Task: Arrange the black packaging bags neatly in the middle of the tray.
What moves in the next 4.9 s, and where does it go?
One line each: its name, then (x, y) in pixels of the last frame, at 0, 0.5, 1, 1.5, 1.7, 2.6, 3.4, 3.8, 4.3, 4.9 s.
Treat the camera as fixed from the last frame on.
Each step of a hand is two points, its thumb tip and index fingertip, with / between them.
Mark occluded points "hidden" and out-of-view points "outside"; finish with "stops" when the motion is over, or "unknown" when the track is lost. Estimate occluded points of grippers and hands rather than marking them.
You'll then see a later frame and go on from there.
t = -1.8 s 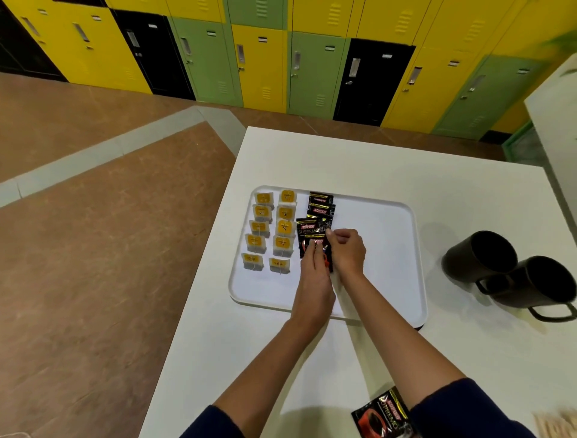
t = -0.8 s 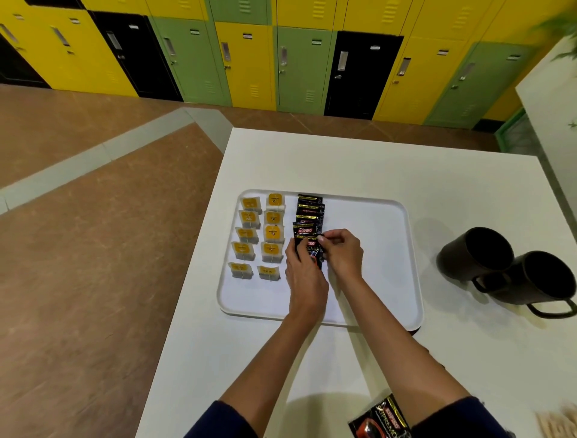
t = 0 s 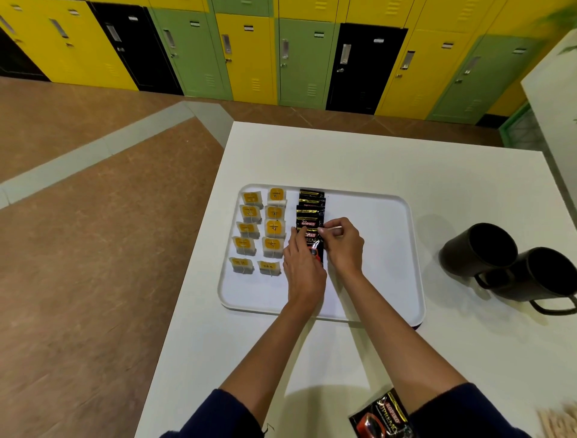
black coffee sachet: (312, 245) (313, 249) (312, 246) (305, 248) (307, 258) (307, 258) (307, 258) (307, 258) (307, 258) hidden
black coffee sachet: (374, 421) (374, 421) (374, 421) (374, 421) (374, 421) (374, 421) (338, 389) (334, 359) (329, 326) (310, 259)
black coffee sachet: hidden hidden hidden (394, 413) (394, 413) hidden outside (363, 372) (332, 346) (310, 277)
left hand: (313, 254)/(304, 227) (312, 258)/(301, 227) (309, 259)/(300, 227) (318, 283)/(319, 247) (335, 317)/(340, 298) (369, 433)/(362, 394) (333, 391)/(333, 382) (329, 365)/(336, 366) (318, 337)/(325, 331) (289, 307)/(287, 301)
right hand: (320, 228)/(325, 227) (322, 227)/(328, 230) (322, 233)/(328, 235) (350, 251)/(353, 253) (368, 299)/(368, 298) (396, 397)/(393, 387) outside (370, 363)/(375, 357) (336, 331)/(347, 316) (315, 259)/(324, 256)

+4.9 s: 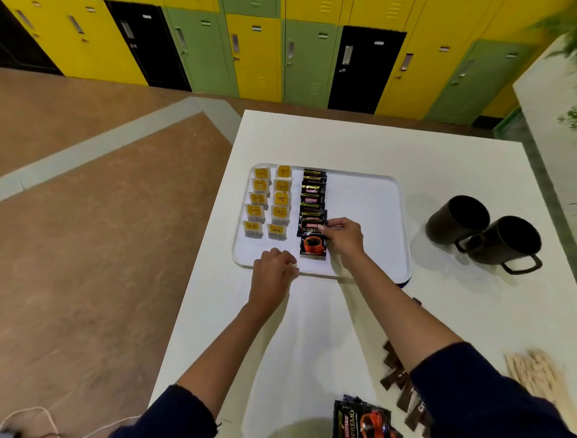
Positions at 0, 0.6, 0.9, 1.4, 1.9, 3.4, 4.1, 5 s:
black coffee sachet: (368, 423) (368, 423) (368, 423) (368, 423) (362, 428) (333, 376) (324, 347) (323, 278)
black coffee sachet: hidden hidden hidden outside outside (369, 421) (366, 351) (326, 301)
left hand: (294, 264)/(293, 260) (292, 266)/(294, 265) (297, 271)/(295, 263) (337, 356)/(328, 353) (347, 424)/(334, 404) (331, 368)/(327, 363) (318, 338)/(321, 339) (309, 279)/(315, 281)
right hand: (317, 225)/(325, 224) (313, 227)/(326, 226) (324, 226)/(335, 225) (356, 342)/(357, 330) outside/(357, 396) (361, 435)/(373, 395) (378, 346)/(377, 339) (334, 287)/(338, 286)

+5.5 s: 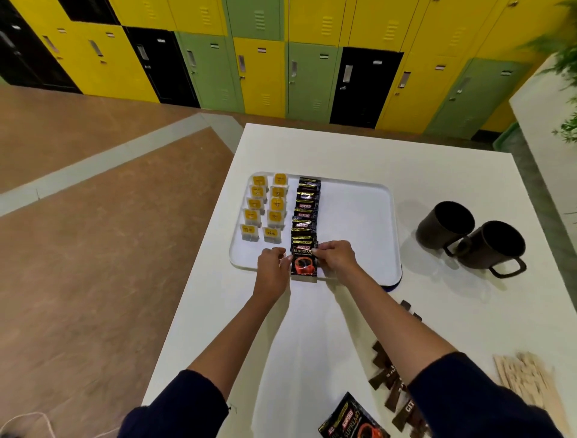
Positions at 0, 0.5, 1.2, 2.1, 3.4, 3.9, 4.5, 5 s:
black coffee sachet: (304, 262) (304, 260) (303, 258) (303, 257) (302, 250) (302, 250) (302, 250) hidden
pair of black coffee sachets: (353, 423) (353, 423) (353, 423) (353, 423) (350, 423) (340, 374) (317, 295) (307, 266)
left hand: (289, 256)/(285, 253) (295, 248)/(291, 241) (296, 251)/(297, 232) (300, 266)/(301, 249) (330, 426)/(320, 399) (322, 359)/(318, 358) (307, 271)/(303, 266) (297, 260)/(288, 258)
right hand: (310, 253)/(316, 252) (312, 248)/(316, 247) (311, 244)/(318, 241) (329, 265)/(335, 259) (353, 424)/(358, 403) (342, 373)/(346, 356) (320, 286)/(327, 286) (306, 259)/(317, 254)

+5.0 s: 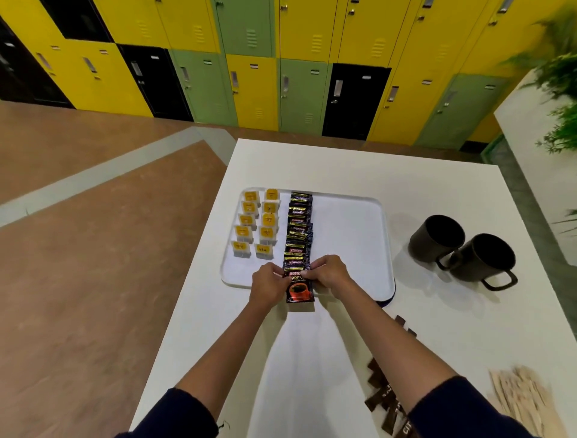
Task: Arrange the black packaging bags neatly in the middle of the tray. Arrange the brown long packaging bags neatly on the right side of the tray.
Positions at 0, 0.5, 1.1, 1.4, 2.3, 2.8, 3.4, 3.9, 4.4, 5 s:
left hand: (289, 277)/(281, 274) (291, 271)/(282, 262) (286, 257)/(283, 247) (287, 259)/(282, 251) (299, 241)/(293, 225) (302, 236)/(297, 215) (300, 239)/(296, 217) (316, 294)/(318, 277) (357, 361)/(353, 355) (377, 351)/(375, 341)
right hand: (298, 276)/(310, 270) (298, 270)/(308, 265) (298, 260)/(307, 255) (294, 263)/(310, 254) (323, 217)/(310, 222) (320, 208)/(300, 215) (325, 212)/(303, 221) (360, 261)/(345, 267) (412, 367)/(409, 361) (400, 378)/(400, 364)

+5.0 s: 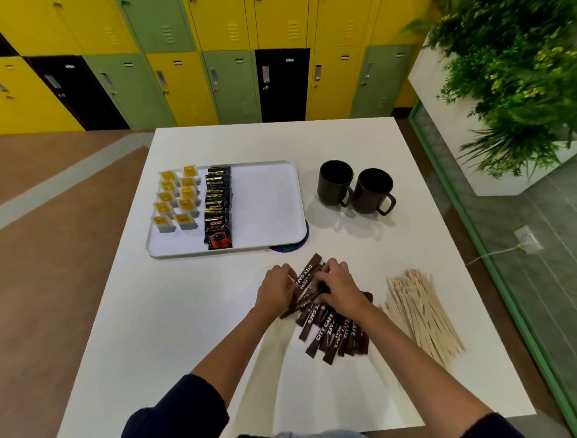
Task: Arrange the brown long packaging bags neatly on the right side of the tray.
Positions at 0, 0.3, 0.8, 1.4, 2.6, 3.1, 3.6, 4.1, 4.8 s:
bunch of long brown sugar sticks: (305, 279) (305, 279) (299, 266) (271, 265) (255, 248) (250, 234) (251, 231) (254, 222) (249, 206)
left hand: (295, 284)/(293, 277) (288, 286)/(286, 277) (296, 284)/(295, 277) (280, 273)/(276, 271) (261, 249)/(266, 248) (259, 233)/(262, 233) (260, 224)/(264, 226) (256, 217)/(261, 213) (252, 206)/(251, 202)
right hand: (313, 300)/(312, 289) (316, 284)/(316, 276) (303, 255)/(303, 254) (303, 263)/(317, 257) (271, 255)/(269, 251) (263, 238)/(263, 234) (266, 232)/(268, 232) (272, 224)/(271, 224) (268, 207)/(268, 209)

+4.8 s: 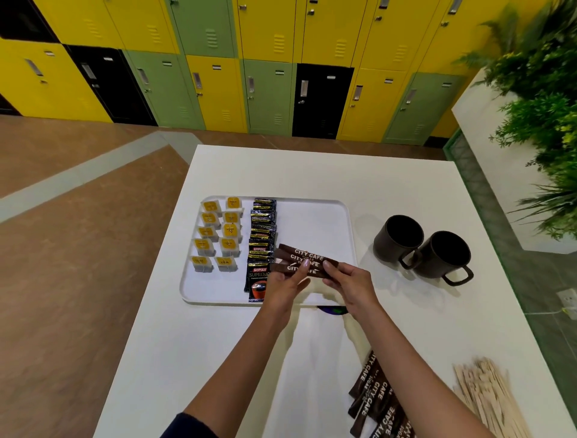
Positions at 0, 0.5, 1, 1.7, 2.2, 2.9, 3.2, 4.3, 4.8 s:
bunch of long brown sugar sticks: (305, 262) (306, 226) (301, 212) (295, 210) (293, 211) (300, 212) (298, 210) (293, 212) (293, 212)
left hand: (310, 263)/(310, 259) (295, 276)/(295, 270) (248, 279)/(247, 276) (247, 281)/(247, 276) (260, 283)/(256, 272) (275, 277)/(249, 254) (275, 279)/(243, 253) (273, 284)/(241, 254) (269, 286)/(240, 256)
right hand: (324, 262)/(321, 263) (322, 223)/(324, 225) (315, 211)/(319, 213) (300, 212)/(302, 206) (300, 211)/(296, 209) (280, 202)/(284, 198) (277, 208)/(281, 205) (280, 230)/(280, 223) (276, 227)/(255, 239)

